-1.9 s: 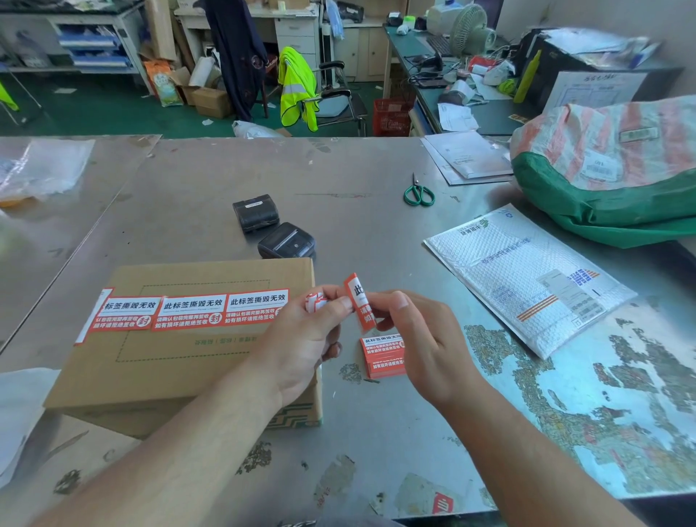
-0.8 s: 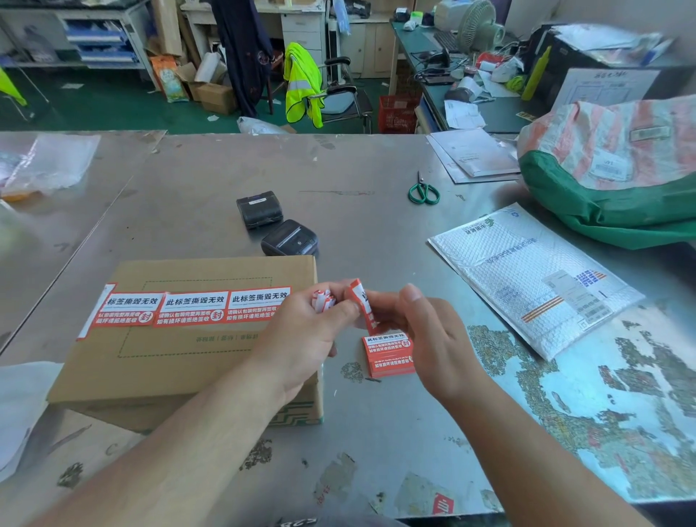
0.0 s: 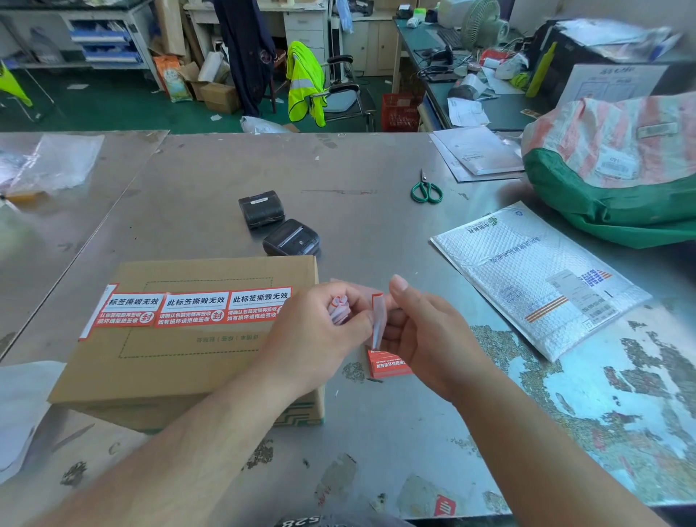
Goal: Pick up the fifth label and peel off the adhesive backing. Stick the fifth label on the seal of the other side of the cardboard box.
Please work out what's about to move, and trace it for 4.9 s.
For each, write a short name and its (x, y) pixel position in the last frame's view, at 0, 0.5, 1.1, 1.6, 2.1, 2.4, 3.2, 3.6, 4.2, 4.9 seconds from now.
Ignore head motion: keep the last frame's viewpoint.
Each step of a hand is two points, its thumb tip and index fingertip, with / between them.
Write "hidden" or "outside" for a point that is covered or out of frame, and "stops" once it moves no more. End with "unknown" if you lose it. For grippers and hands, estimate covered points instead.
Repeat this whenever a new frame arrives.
red and white seal label: (378, 319) (383, 321) (388, 307) (364, 312) (353, 302) (329, 287) (342, 303) (334, 310) (316, 304) (323, 280)
bunch of label backing papers: (338, 310) (334, 311) (304, 308) (301, 305) (278, 304) (227, 306) (280, 314) (271, 296) (258, 271) (249, 266)
left hand: (377, 310)/(369, 324) (371, 315)/(366, 329) (341, 299)/(338, 305) (334, 300)/(329, 313) (285, 312)/(286, 285) (246, 285)/(247, 280) (289, 266)/(304, 307) (327, 294)/(318, 306) (295, 266)/(292, 283) (278, 254)/(285, 271)
right hand: (390, 278)/(358, 308) (393, 282)/(361, 308) (410, 277)/(395, 293) (384, 281)/(365, 298) (380, 272)/(371, 285) (355, 262)/(348, 277) (361, 275)/(363, 304) (352, 307)/(363, 321) (340, 290)/(340, 307) (343, 271)/(338, 293)

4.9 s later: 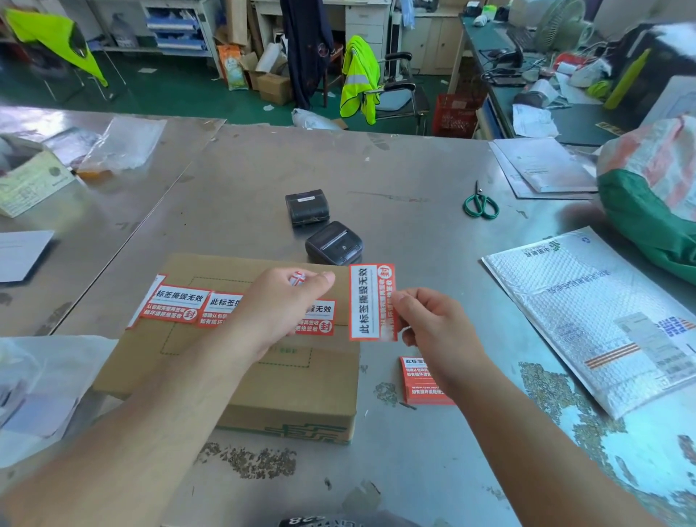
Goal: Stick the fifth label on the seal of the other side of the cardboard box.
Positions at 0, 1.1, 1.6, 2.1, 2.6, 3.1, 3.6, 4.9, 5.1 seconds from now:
red and white seal label: (372, 302) (355, 317) (354, 322) (354, 322) (350, 323) stops
bunch of label backing papers: (297, 278) (295, 287) (309, 296) (314, 299) (325, 314) (325, 317) (326, 320) (315, 316) (287, 302)
left hand: (329, 269)/(333, 286) (328, 288)/(314, 301) (339, 301)/(318, 308) (341, 305)/(319, 309) (350, 325)/(347, 295) (350, 330)/(353, 288) (354, 343)/(351, 280) (348, 314)/(344, 295) (312, 297)/(312, 282)
right hand: (395, 295)/(388, 318) (373, 311)/(366, 329) (374, 312)/(366, 333) (375, 317)/(366, 338) (361, 320)/(364, 342) (352, 348)/(355, 360) (361, 308)/(364, 348) (361, 325)/(362, 350) (361, 320)/(362, 341)

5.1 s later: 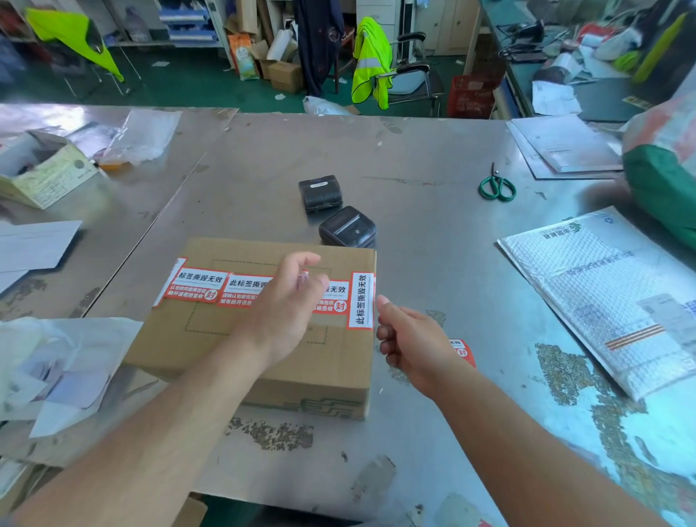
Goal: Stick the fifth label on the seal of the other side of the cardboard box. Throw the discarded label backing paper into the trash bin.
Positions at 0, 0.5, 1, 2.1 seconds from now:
bunch of label backing papers: (302, 279) (251, 326) (179, 318) outside
brown cardboard box with seal labels: (258, 321) (289, 318) (332, 306) (332, 306)
left hand: (326, 274)/(326, 261) (260, 289)/(277, 279) (182, 310)/(189, 271) outside
right hand: (375, 299)/(376, 320) (360, 269)/(361, 298) (260, 274)/(266, 301) outside

